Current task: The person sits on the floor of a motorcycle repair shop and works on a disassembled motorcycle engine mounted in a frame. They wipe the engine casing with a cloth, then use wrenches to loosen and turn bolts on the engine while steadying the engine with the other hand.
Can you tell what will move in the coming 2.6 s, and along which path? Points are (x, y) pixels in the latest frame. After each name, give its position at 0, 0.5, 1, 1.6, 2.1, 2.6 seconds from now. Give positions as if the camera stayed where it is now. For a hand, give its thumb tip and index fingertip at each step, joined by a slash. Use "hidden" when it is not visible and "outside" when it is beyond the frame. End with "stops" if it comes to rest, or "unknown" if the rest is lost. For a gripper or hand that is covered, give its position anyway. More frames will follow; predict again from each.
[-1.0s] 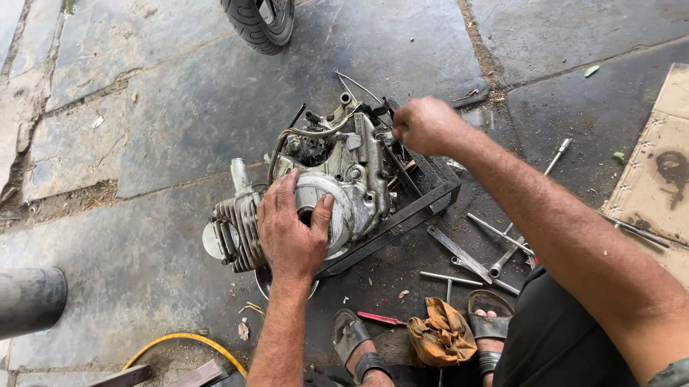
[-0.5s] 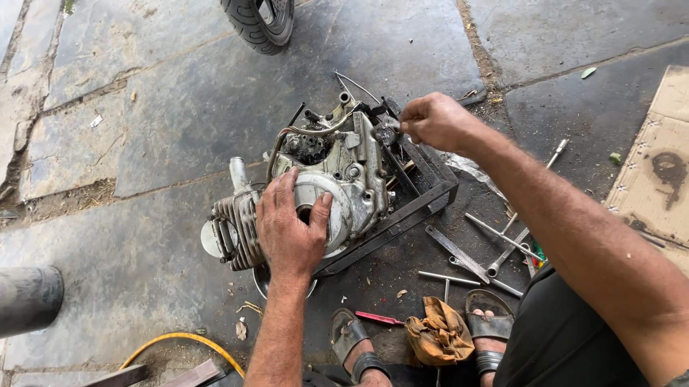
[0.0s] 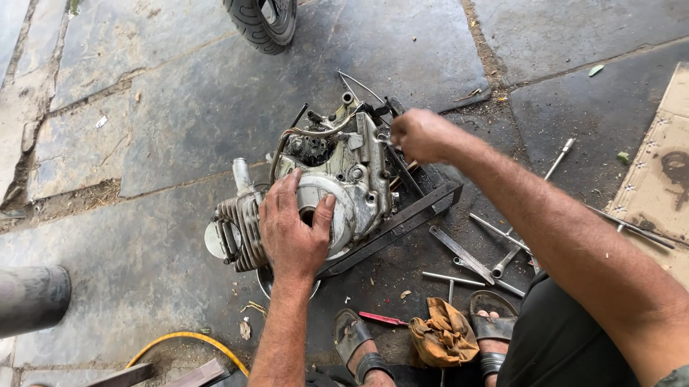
long silver ring spanner: (422, 163) (451, 116) (406, 183) (439, 118) (404, 185) (438, 117)
right hand: (391, 137)/(392, 144) (406, 124)/(406, 125) (390, 147)/(387, 152) (395, 134)/(395, 132) (385, 142)/(383, 151) (391, 136)/(390, 135)

